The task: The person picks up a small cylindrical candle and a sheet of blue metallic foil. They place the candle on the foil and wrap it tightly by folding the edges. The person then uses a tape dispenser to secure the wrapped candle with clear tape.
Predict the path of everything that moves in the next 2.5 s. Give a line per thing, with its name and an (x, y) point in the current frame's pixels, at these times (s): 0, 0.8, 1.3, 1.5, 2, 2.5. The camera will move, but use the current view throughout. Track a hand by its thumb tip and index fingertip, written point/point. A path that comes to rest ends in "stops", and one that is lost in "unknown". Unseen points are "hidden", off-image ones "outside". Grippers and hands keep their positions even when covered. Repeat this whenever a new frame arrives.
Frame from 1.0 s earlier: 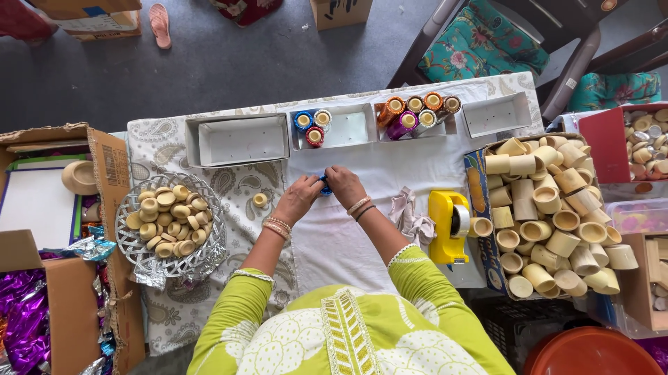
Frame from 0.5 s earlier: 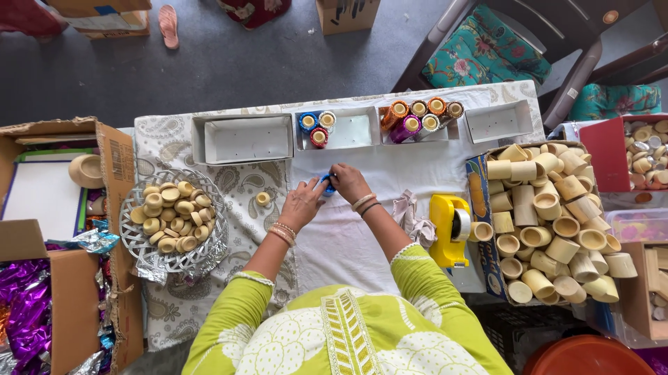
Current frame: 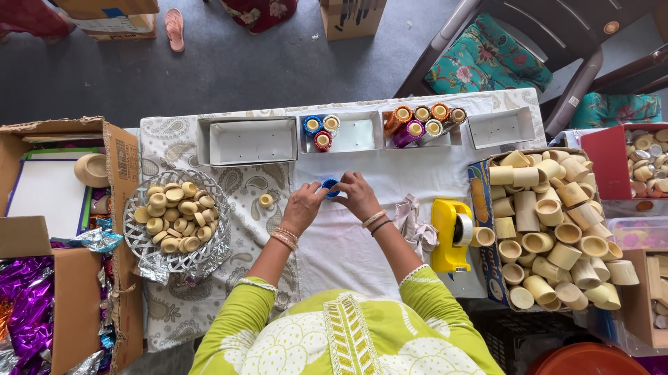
left hand: (322, 197)/(326, 190) (322, 194)/(325, 185) (326, 191)/(329, 189) (326, 193)/(329, 186) (328, 204)/(328, 187) (278, 209)/(274, 191)

